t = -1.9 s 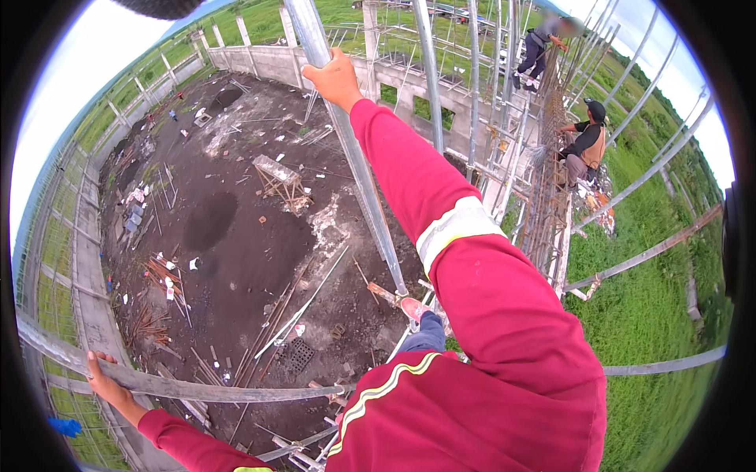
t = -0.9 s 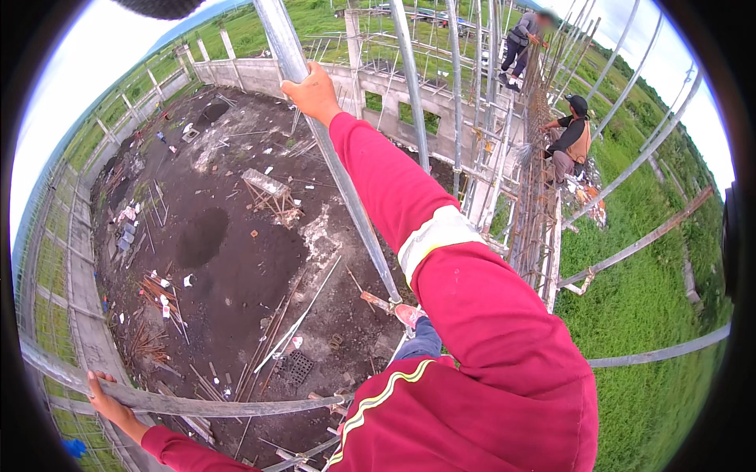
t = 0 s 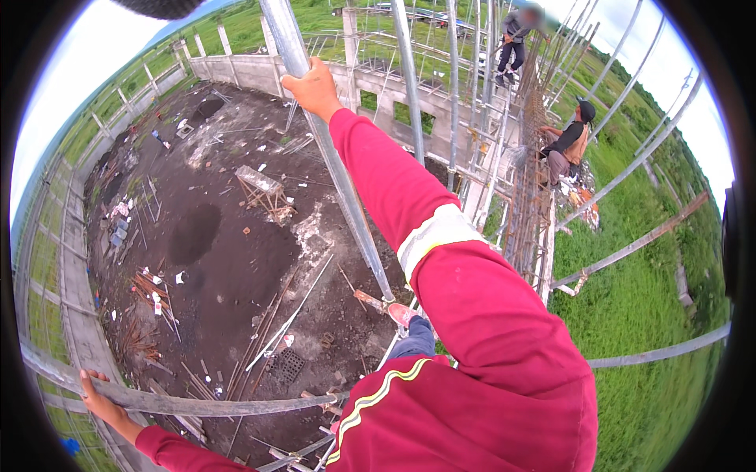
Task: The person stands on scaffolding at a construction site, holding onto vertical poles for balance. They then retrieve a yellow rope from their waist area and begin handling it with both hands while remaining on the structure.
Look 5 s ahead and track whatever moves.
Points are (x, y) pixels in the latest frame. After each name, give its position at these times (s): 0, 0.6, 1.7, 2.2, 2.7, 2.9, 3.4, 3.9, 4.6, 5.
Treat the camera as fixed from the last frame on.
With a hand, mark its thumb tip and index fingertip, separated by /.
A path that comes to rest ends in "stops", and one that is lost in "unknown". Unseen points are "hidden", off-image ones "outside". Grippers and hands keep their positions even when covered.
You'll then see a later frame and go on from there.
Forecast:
right hand: (286, 81)/(302, 71) (283, 80)/(300, 70) (287, 80)/(305, 70) (292, 75)/(310, 64) (295, 69)/(309, 59) (294, 66)/(309, 55) (295, 67)/(312, 55) (293, 68)/(311, 54) (291, 71)/(309, 63) (291, 72)/(308, 64)

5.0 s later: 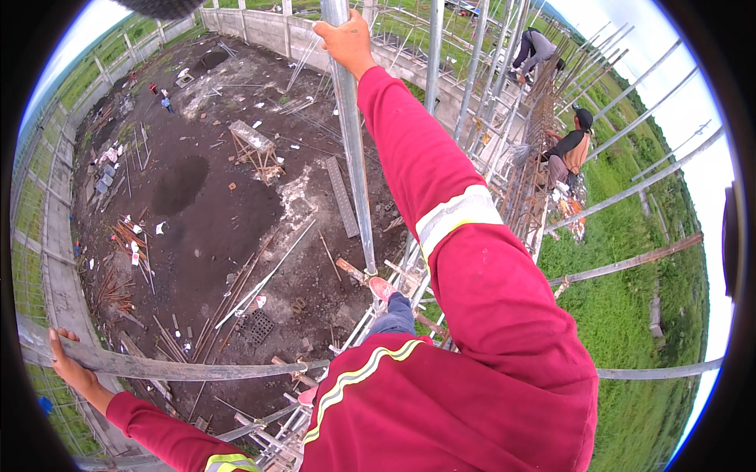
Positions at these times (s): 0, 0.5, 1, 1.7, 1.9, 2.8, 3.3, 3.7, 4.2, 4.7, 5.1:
right hand: (317, 25)/(335, 21) (316, 26)/(333, 24) (317, 25)/(338, 21) (319, 22)/(342, 12) (319, 21)/(341, 12) (321, 19)/(343, 13) (328, 27)/(329, 22) (330, 36)/(327, 30) (322, 19)/(343, 15) stops

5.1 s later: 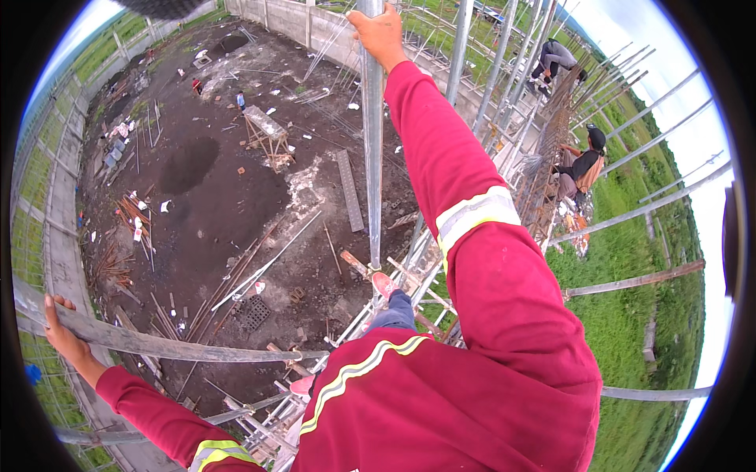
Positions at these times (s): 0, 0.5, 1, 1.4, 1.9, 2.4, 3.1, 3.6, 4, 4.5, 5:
left hand: (47, 299)/(53, 296) (47, 299)/(53, 295) (48, 300)/(53, 296) (47, 297)/(52, 293) (51, 291)/(54, 291) (52, 290)/(54, 289) (52, 290)/(54, 289) (53, 291)/(55, 288) (54, 289)/(55, 288) stops

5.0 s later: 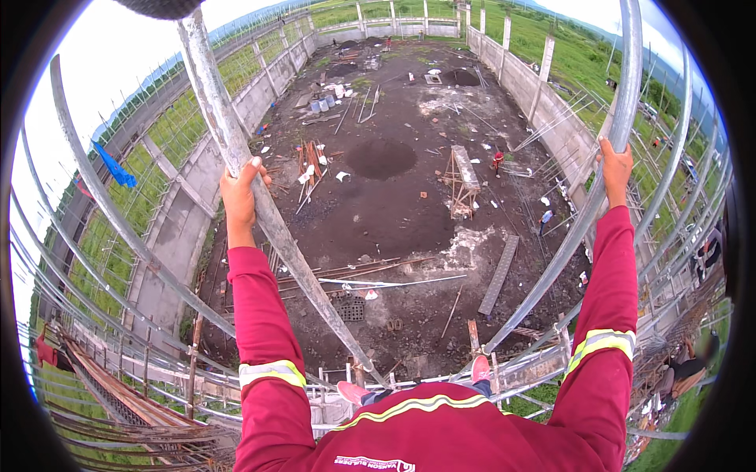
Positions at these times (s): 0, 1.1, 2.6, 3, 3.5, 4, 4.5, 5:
left hand: (256, 160)/(254, 160) (256, 160)/(255, 162) (254, 158)/(253, 160) (252, 157)/(253, 161) (252, 157)/(253, 161) (252, 157)/(252, 160) (235, 154)/(237, 156) (205, 157)/(212, 156)
right hand: (602, 137)/(609, 142) (602, 137)/(610, 143) (575, 213)/(587, 216) (571, 222)/(585, 224) stops

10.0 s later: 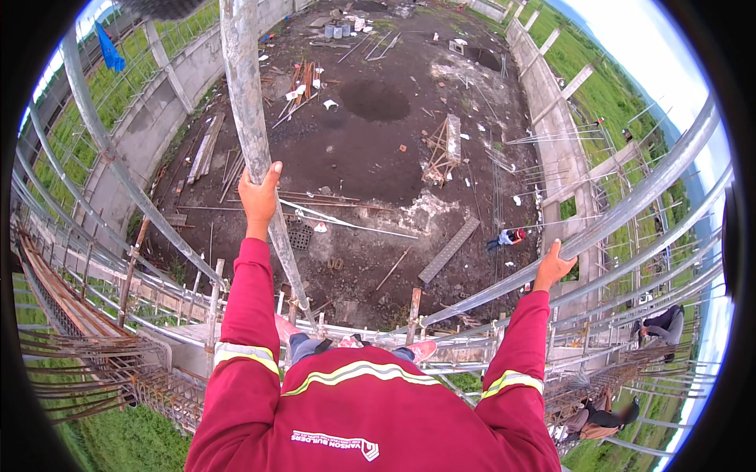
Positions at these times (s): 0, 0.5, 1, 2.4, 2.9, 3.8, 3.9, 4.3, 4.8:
left hand: (279, 163)/(271, 167) (279, 163)/(271, 167) (274, 164)/(269, 168) (283, 232)/(249, 220) (601, 143)/(582, 117) (566, 119)/(553, 105) (566, 125)/(552, 110) (569, 140)/(549, 120) (594, 195)/(571, 163)
right hand: (557, 240)/(574, 251) (558, 239)/(569, 250) (558, 239)/(568, 249) (538, 230)/(549, 241) (519, 216)/(536, 223) (598, 247)/(607, 253) (596, 250)/(603, 254) (594, 255)/(596, 256) (595, 265)/(598, 268)

